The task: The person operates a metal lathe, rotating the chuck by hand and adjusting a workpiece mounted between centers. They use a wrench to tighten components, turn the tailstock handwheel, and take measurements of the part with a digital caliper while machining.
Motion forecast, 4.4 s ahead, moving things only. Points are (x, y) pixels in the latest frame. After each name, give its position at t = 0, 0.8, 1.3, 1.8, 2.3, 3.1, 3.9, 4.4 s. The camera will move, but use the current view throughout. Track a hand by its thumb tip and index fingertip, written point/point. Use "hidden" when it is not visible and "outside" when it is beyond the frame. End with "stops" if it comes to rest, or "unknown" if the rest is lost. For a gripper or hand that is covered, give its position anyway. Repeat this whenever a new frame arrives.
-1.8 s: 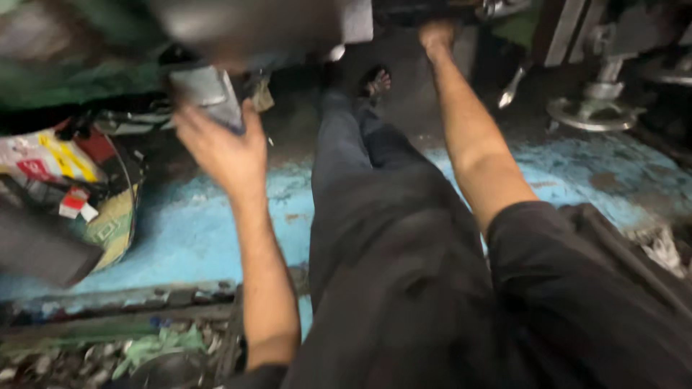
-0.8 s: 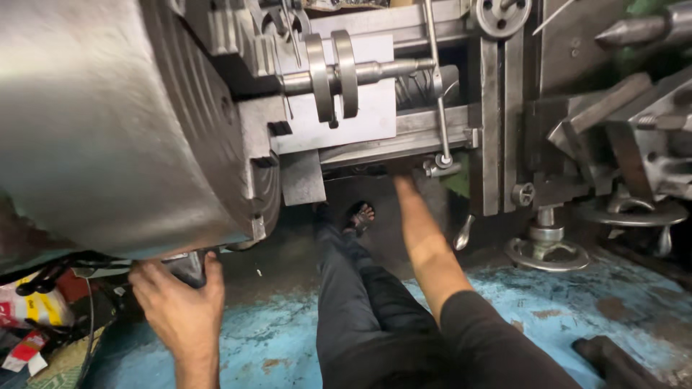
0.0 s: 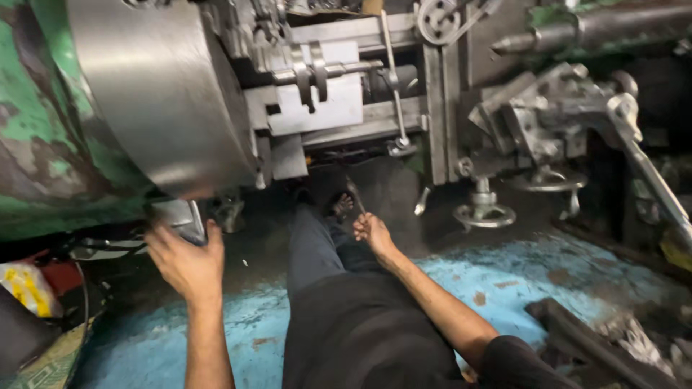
steel die holder with two handles: (360, 211) (356, 249) (391, 168) (389, 52) (397, 60) (386, 53) (379, 203) (373, 224)
left hand: (212, 221)/(157, 218) (208, 197)/(149, 188) (210, 202)/(155, 195) (216, 214)/(161, 204) (220, 216)/(162, 206) (212, 211)/(161, 207) (217, 218)/(160, 213) (217, 213)/(166, 208)
right hand: (367, 209)/(360, 219) (372, 255)/(347, 241) (400, 185)/(390, 157) (391, 73)/(397, 36) (399, 79)/(399, 47) (386, 76)/(387, 45) (379, 208)/(376, 208) (384, 234)/(370, 228)

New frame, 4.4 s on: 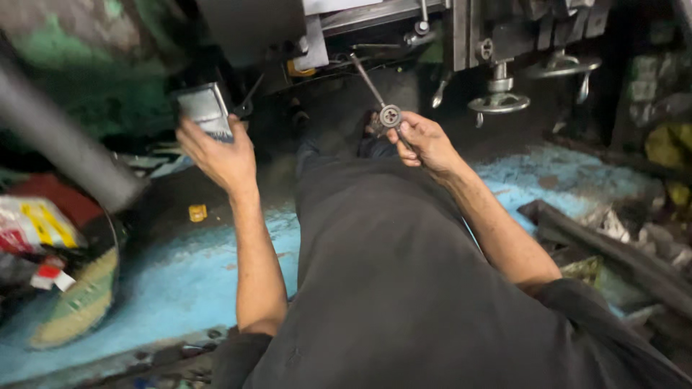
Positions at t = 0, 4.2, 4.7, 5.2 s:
steel die holder with two handles: (390, 116) (425, 181) (420, 176) (394, 168)
left hand: (231, 118)/(181, 112) (417, 178)/(427, 172) (412, 174)/(420, 167) (392, 162)/(400, 164)
right hand: (401, 123)/(387, 121) outside (394, 23)/(396, 29) (396, 143)/(402, 157)

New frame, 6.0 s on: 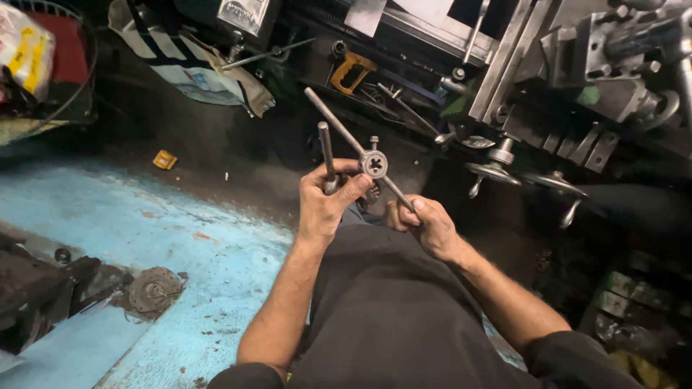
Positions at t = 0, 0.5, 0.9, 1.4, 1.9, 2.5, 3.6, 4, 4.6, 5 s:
steel die holder with two handles: (330, 184) (353, 198) (369, 203) (378, 202) (375, 200) (368, 193) (307, 115) outside outside outside
steel die holder with two handles: (374, 164) (409, 185) (426, 191) (438, 192) (427, 187) (419, 195) outside stops
left hand: (367, 179)/(363, 167) (393, 196)/(390, 182) (408, 201)/(406, 186) (417, 200)/(416, 188) (412, 196)/(408, 193) (407, 200)/(398, 189) (329, 100)/(337, 104) outside outside outside
right hand: (417, 200)/(416, 222) (442, 226)/(436, 247) (452, 235)/(445, 251) (461, 237)/(450, 251) (451, 226)/(445, 248) (421, 203)/(405, 184) outside outside outside outside

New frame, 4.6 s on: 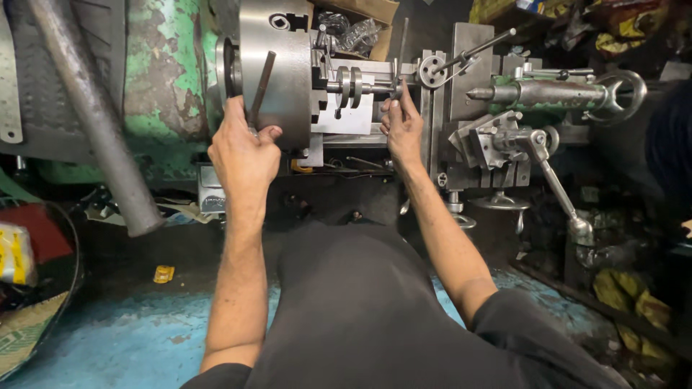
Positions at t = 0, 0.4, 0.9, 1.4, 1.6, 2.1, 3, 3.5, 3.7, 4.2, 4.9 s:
steel die holder with two handles: (252, 128) (260, 151) (260, 183) (229, 82) (230, 111) (245, 156) (268, 208) (279, 199) (283, 200) (291, 217) hidden
large round steel lathe chuck: (276, 73) (277, 77) (275, 78) (282, 83) (281, 86) (272, 80) (278, 95) stops
left hand: (272, 127)/(248, 104) (270, 152)/(255, 134) (273, 157)/(244, 143) (259, 74)/(227, 46) (259, 110)/(236, 71) (252, 151)/(238, 127) (281, 202)/(280, 190) (289, 198)/(292, 188) (290, 196)/(293, 185) (300, 214)/(291, 204) (281, 157)/(271, 146)
right hand: (392, 103)/(401, 79) (393, 102)/(401, 78) (386, 98)/(394, 73) (384, 97)/(390, 71) (384, 97)/(391, 71) (384, 95)/(391, 70) (473, 104)/(458, 89) (396, 86)/(377, 87) (396, 84)/(373, 89) (381, 96)/(378, 92) (389, 108)/(382, 113)

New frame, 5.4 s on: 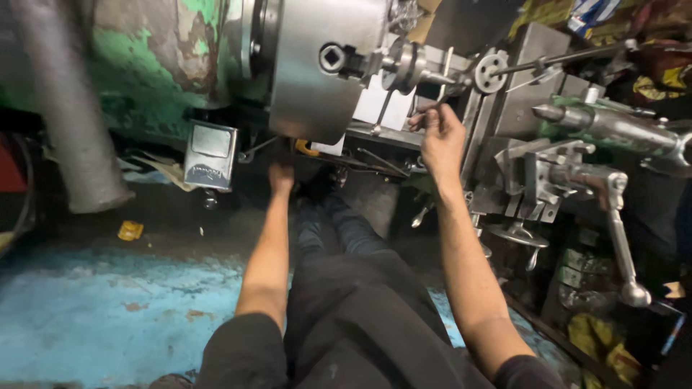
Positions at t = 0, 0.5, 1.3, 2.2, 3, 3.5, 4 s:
steel die holder with two handles: (456, 84) (437, 70) (433, 59) (440, 69) (437, 65) (442, 71) (441, 73)
large round steel lathe chuck: (324, 67) (324, 67) (310, 32) (313, 36) (316, 33) stops
left hand: (295, 150)/(283, 142) (306, 192)/(307, 181) outside outside outside outside outside
right hand: (429, 107)/(419, 110) (418, 97)/(406, 99) (415, 97)/(401, 96) (432, 104)/(411, 119) (416, 107)/(438, 89) (474, 29)/(449, 32) (463, 87)/(432, 100)

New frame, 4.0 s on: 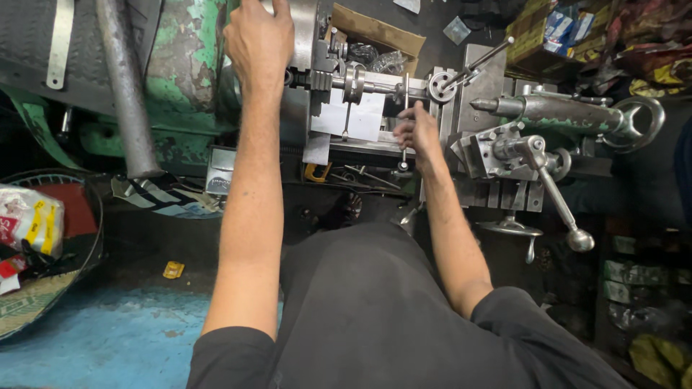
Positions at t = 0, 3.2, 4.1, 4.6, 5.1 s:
steel die holder with two handles: (400, 92) (347, 218) hidden hidden hidden
right hand: (420, 100)/(400, 115) (338, 223)/(342, 223) (315, 211)/(313, 197) (370, 203)/(363, 196) (387, 92)/(387, 87)

